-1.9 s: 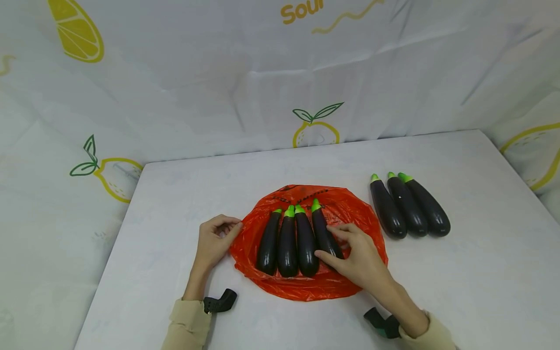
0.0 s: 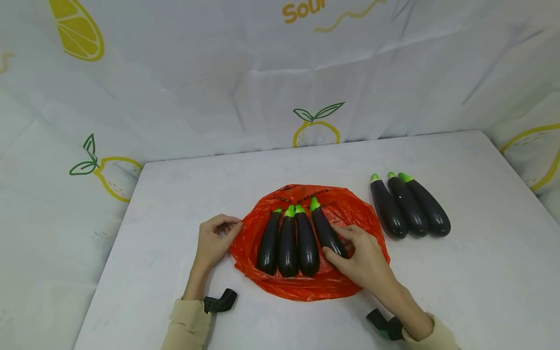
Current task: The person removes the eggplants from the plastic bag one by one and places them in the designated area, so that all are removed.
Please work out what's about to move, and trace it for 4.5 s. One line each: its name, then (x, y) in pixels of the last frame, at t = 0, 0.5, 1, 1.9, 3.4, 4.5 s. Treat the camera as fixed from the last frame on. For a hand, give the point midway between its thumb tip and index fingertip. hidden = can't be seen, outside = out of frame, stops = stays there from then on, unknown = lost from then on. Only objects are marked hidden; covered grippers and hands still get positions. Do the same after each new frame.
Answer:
dark purple eggplant with green stem: (327, 234) (328, 236) (331, 234) (353, 220) (400, 196) (437, 185)
right hand: (334, 239) (335, 241) (338, 242) (360, 227) (412, 202) (450, 191)

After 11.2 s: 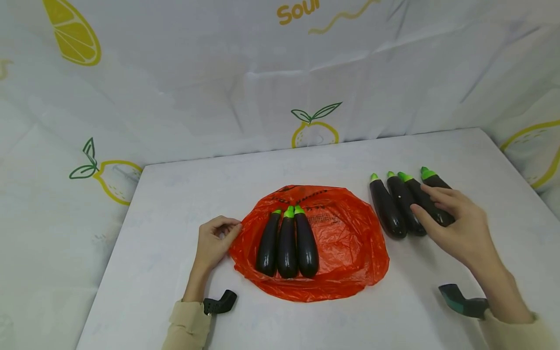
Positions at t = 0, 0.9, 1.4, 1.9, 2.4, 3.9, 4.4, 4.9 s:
right hand: (425, 200) (397, 202) (373, 210) (353, 219) (336, 226) (313, 241) stops

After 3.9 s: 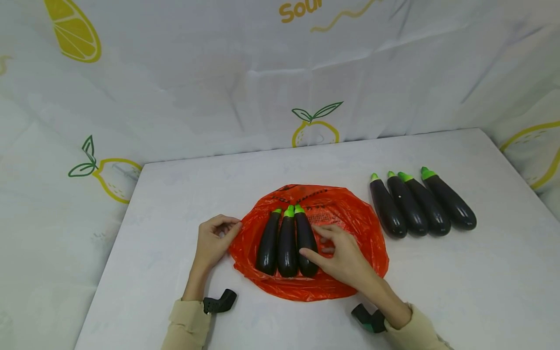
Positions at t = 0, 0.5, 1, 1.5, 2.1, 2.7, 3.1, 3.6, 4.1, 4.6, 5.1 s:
dark purple eggplant with green stem: (306, 242) (306, 242) (307, 241) (315, 240) (324, 239) (335, 232) (345, 227) (363, 219) (371, 213) (382, 209) (390, 204)
right hand: (313, 241) (312, 242) (312, 241) (321, 240) (331, 241) (342, 235) (353, 229) (369, 222) (381, 218) (393, 214) (403, 210)

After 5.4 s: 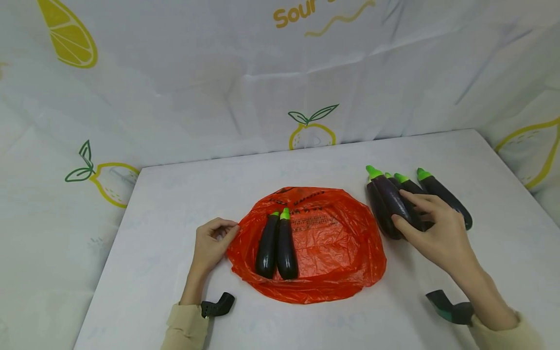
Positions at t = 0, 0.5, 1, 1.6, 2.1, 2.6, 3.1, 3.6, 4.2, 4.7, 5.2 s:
dark purple eggplant with green stem: (394, 202) (400, 200) (412, 200) (433, 189) (452, 182) (465, 181) (466, 186) (462, 191) stops
right hand: (406, 207) (413, 206) (424, 203) (446, 194) (467, 187) (480, 185) (486, 187) (483, 192) stops

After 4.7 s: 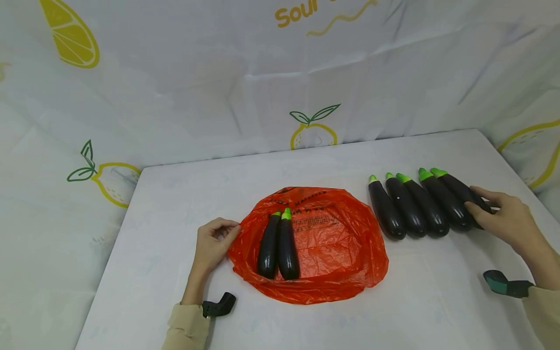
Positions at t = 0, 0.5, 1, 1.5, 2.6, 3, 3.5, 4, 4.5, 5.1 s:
right hand: (483, 196) (483, 194) (483, 197) (485, 197) (468, 189) (455, 189) (428, 194) (399, 200) (371, 207) (339, 218)

